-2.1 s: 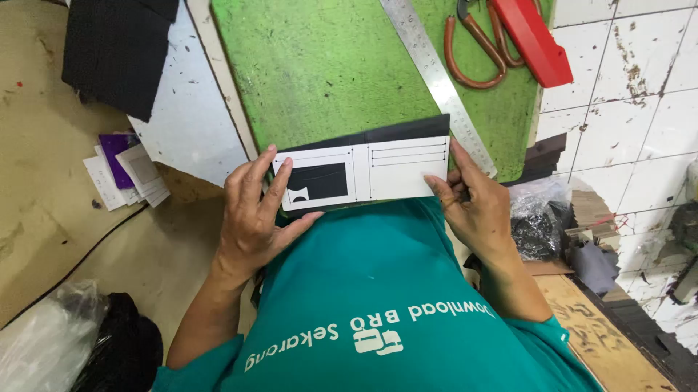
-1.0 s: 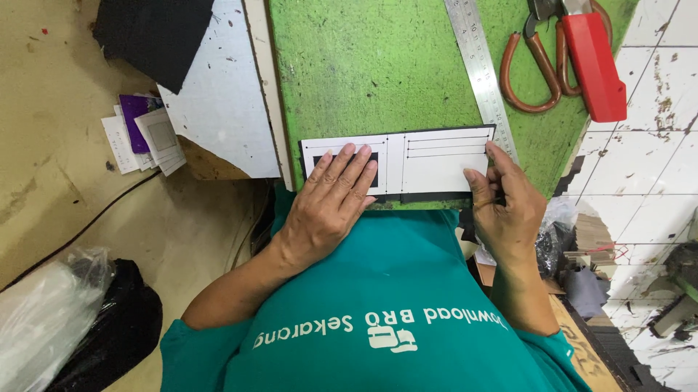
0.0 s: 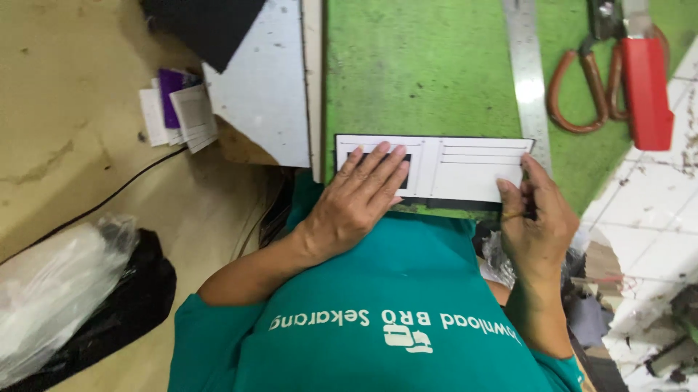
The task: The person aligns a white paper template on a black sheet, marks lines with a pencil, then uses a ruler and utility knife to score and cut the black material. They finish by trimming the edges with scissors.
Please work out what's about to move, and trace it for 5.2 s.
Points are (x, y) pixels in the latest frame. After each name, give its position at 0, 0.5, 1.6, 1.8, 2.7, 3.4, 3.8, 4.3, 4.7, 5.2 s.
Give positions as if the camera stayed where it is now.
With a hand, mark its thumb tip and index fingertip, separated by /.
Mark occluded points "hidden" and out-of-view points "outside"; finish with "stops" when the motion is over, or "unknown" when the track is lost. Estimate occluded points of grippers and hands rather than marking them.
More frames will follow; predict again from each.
right hand: (503, 179)/(527, 157) (504, 179)/(528, 157) (497, 181)/(521, 155) (496, 181)/(520, 154) (489, 186)/(515, 165) (490, 188)/(516, 164) (491, 187)/(520, 162) stops

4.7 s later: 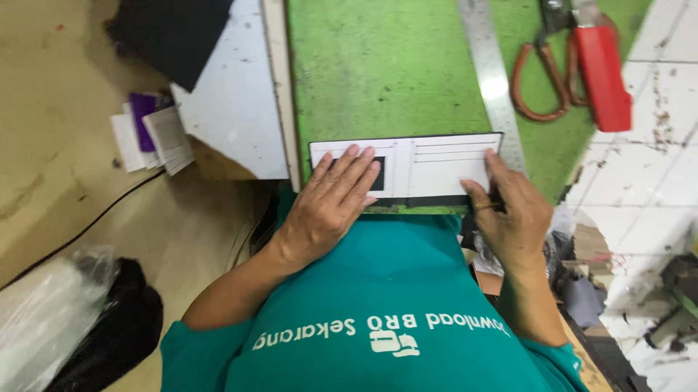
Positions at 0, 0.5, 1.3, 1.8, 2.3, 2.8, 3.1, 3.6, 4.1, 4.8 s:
thin gold marking pen: (487, 207) (487, 205) (485, 202) (488, 203) (482, 203) (480, 204) (481, 206) (482, 205) (434, 217) (363, 235)
left hand: (376, 198)/(382, 166) (379, 197)/(386, 164) (377, 199)/(381, 166) (370, 196)/(375, 166) (346, 189)/(376, 170) (346, 191)/(379, 174) (365, 197)/(408, 175) (369, 183)/(412, 174) (377, 188)/(402, 178) (367, 197)/(399, 180)
right hand: (462, 176)/(485, 150) (466, 175)/(487, 150) (465, 178)/(483, 151) (465, 179)/(486, 153) (464, 180)/(483, 155) (461, 184)/(481, 158) (460, 183)/(479, 156) (461, 181)/(476, 157) (386, 281)/(373, 245) (342, 229)/(334, 220)

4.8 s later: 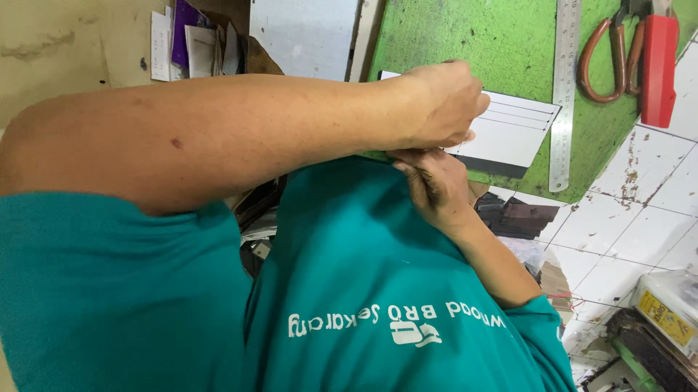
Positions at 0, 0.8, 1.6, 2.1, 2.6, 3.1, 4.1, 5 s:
thin gold marking pen: (423, 172) (479, 174) (527, 180) (576, 190) (592, 191) (613, 152) (565, 182) (585, 218)
left hand: (427, 140)/(458, 133) (441, 132)/(455, 133) (415, 117)/(483, 137) (426, 123)/(505, 149) (439, 133)/(518, 153) (442, 130)/(522, 154) (441, 133)/(523, 154) (446, 135)/(522, 155)
right hand: (402, 163)/(395, 153) (471, 172)/(464, 164) (521, 178)/(514, 169) (573, 187)/(569, 178) (589, 187)/(581, 179) (606, 151)/(601, 139) (558, 168)/(562, 161) (573, 202)/(573, 192)

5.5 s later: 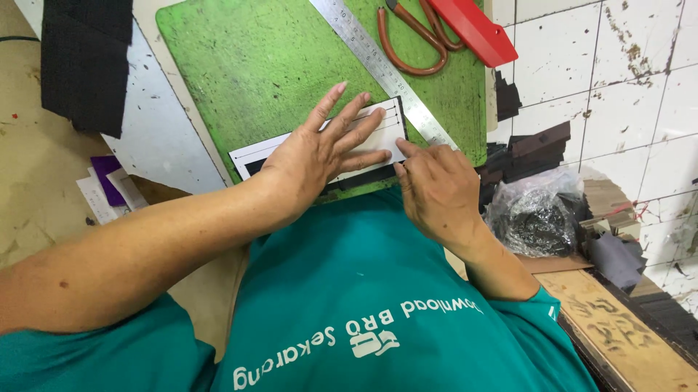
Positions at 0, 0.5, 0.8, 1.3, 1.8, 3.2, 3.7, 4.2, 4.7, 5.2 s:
white paper wallet template: (321, 150) (324, 155) (333, 152) (322, 154) (317, 153) (337, 144) (326, 151) (322, 155) (329, 153) (162, 123)
steel ruler: (368, 52) (368, 52) (368, 52) (368, 52) (368, 52) (368, 52) (368, 52) (368, 52) (371, 24) (369, 38)
thin gold marking pen: hidden hidden hidden (335, 163) (210, 228) (207, 197) (193, 174) (289, 150) (373, 128) (448, 109)
left hand: (314, 170)/(391, 155) (280, 187)/(293, 159) (283, 198)/(282, 166) (284, 189)/(278, 164) (285, 193)/(276, 186) (315, 185)/(294, 166) (297, 188)/(279, 171) (290, 190)/(281, 165) (280, 172)/(296, 162) (117, 133)/(95, 118)
right hand: (396, 164)/(410, 171) (390, 163)/(396, 151) (391, 164)/(403, 167) (309, 171)/(326, 167) (192, 235)/(202, 228) (197, 198)/(203, 196) (188, 179)/(192, 178) (278, 128)/(262, 124) (430, 127)/(442, 109) (421, 130)/(440, 112)

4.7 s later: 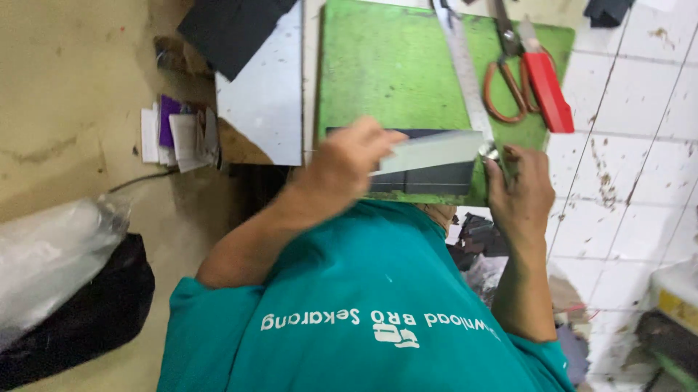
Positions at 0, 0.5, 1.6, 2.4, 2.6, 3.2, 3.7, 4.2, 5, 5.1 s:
white paper wallet template: (412, 152) (262, 83) (253, 85) stops
black leather wallet panel: (404, 176) (404, 176) (341, 143) (329, 137) (330, 136) (333, 131) (334, 131) (331, 136) (325, 140) (326, 141)
steel ruler: (465, 71) (457, 81) (410, 114) (393, 113) (392, 114) (395, 111) (398, 120) stops
red utility knife: (544, 82) (544, 82) (544, 82) (544, 82) (544, 82) (544, 82) (544, 82) (538, 73) (437, 141) (428, 135)
thin gold marking pen: (454, 143) (502, 150) hidden (411, 217) (411, 217) (411, 215) (453, 137) (463, 142) stops
left hand: (382, 149)/(402, 144) (239, 74)/(230, 54) (332, 117)/(328, 118) (405, 156)/(399, 101) (407, 155)/(400, 101) (412, 154)/(400, 101) (413, 153)/(400, 101) (411, 155)/(402, 98) (406, 156)/(400, 102) (406, 156)/(401, 102)
right hand: (494, 159)/(509, 147) (484, 161)/(503, 151) (424, 206)/(443, 177) (410, 201)/(420, 174) (412, 201)/(420, 175) (413, 204)/(423, 172) (450, 130)/(454, 106) (534, 72)/(565, 54) (438, 159)/(454, 115) (429, 154)/(441, 110)

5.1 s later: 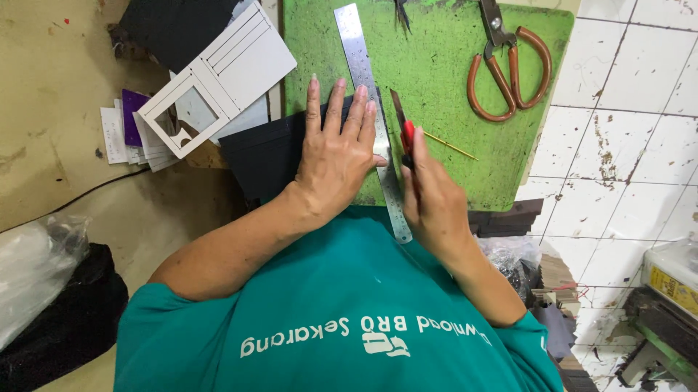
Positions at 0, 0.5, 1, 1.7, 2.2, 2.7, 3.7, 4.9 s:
black leather wallet panel: (294, 149) (295, 149) (296, 149) (297, 148) (296, 151) (295, 146) (313, 160) (302, 163)
steel ruler: (373, 122) (370, 113) (378, 123) (375, 121) (375, 131) (375, 121) (411, 125) (411, 125)
red utility knife: (408, 139) (390, 129) (414, 199) (401, 159) (404, 138) (404, 187) (422, 165) (432, 190)
brown-handled scissors: (502, 54) (502, 54) (502, 54) (502, 54) (502, 54) (502, 54) (502, 54) (414, 204)
left hand: (383, 163)/(375, 106) (384, 160)/(374, 102) (389, 164)/(377, 103) (387, 161)/(376, 101) (384, 168)/(375, 109) (380, 168)/(373, 108) (330, 136)/(329, 114) (326, 127)/(344, 93)
right hand: (403, 168)/(415, 123) (383, 169)/(398, 123) (417, 240)/(420, 198) (399, 199)/(407, 157) (397, 172)/(403, 127) (404, 223)/(403, 185) (416, 188)/(435, 160) (407, 238)/(390, 202)

